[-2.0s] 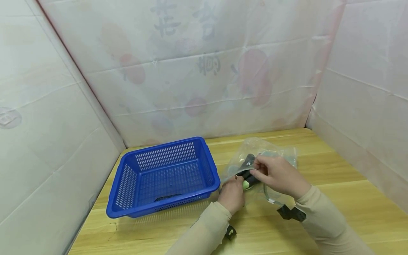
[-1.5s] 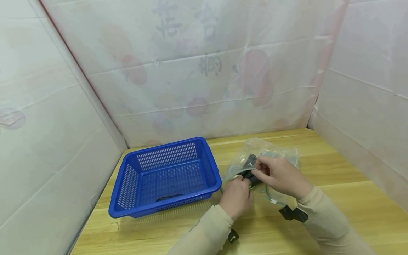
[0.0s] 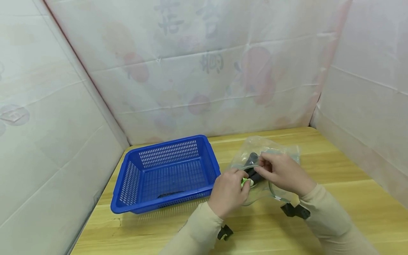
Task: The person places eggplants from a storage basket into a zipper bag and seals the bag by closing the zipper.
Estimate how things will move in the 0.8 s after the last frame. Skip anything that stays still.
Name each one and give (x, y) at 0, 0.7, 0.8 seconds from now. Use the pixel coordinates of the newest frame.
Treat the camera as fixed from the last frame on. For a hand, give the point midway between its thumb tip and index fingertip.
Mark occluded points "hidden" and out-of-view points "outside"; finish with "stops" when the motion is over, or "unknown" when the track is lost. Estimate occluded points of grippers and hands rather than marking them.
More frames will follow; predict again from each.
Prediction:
left hand: (255, 180) (245, 180) unknown

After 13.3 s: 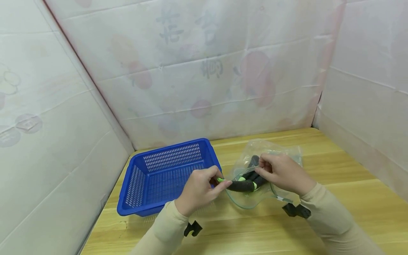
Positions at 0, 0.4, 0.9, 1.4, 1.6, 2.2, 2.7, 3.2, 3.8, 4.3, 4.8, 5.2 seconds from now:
dark eggplant with green stem: hidden (249, 189) (257, 187) (261, 189) (262, 189) (262, 194) (263, 190) (262, 187) stops

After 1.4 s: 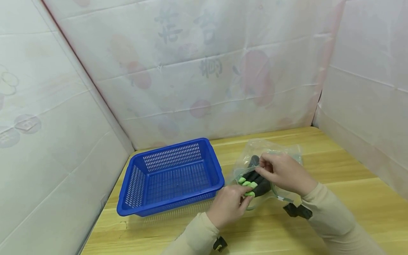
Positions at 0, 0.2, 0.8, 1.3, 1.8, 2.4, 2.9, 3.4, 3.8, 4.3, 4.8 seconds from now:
left hand: (260, 195) (259, 196) (262, 200) (266, 195) (265, 194) (259, 196) (260, 195) (272, 196) (276, 200) (271, 196) (266, 187)

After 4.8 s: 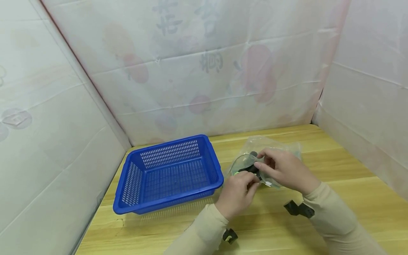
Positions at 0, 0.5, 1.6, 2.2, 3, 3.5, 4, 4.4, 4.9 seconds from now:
left hand: (266, 185) (257, 175) (254, 174) (260, 172) (261, 175) stops
right hand: (263, 164) (279, 159) (268, 168) (266, 171) (266, 174) (267, 174) (268, 172) (271, 169) (274, 166)

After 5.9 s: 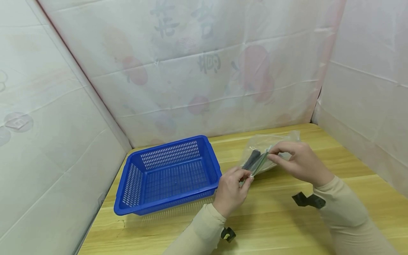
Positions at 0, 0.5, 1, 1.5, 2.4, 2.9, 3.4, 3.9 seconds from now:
clear zipper bag with green seal: (266, 154) (267, 154) (269, 155) (270, 155) (273, 154) (280, 153) (287, 152) (290, 152)
right hand: (277, 158) (279, 154) (283, 149) (288, 143) (300, 136) (313, 129) (326, 125) (332, 124)

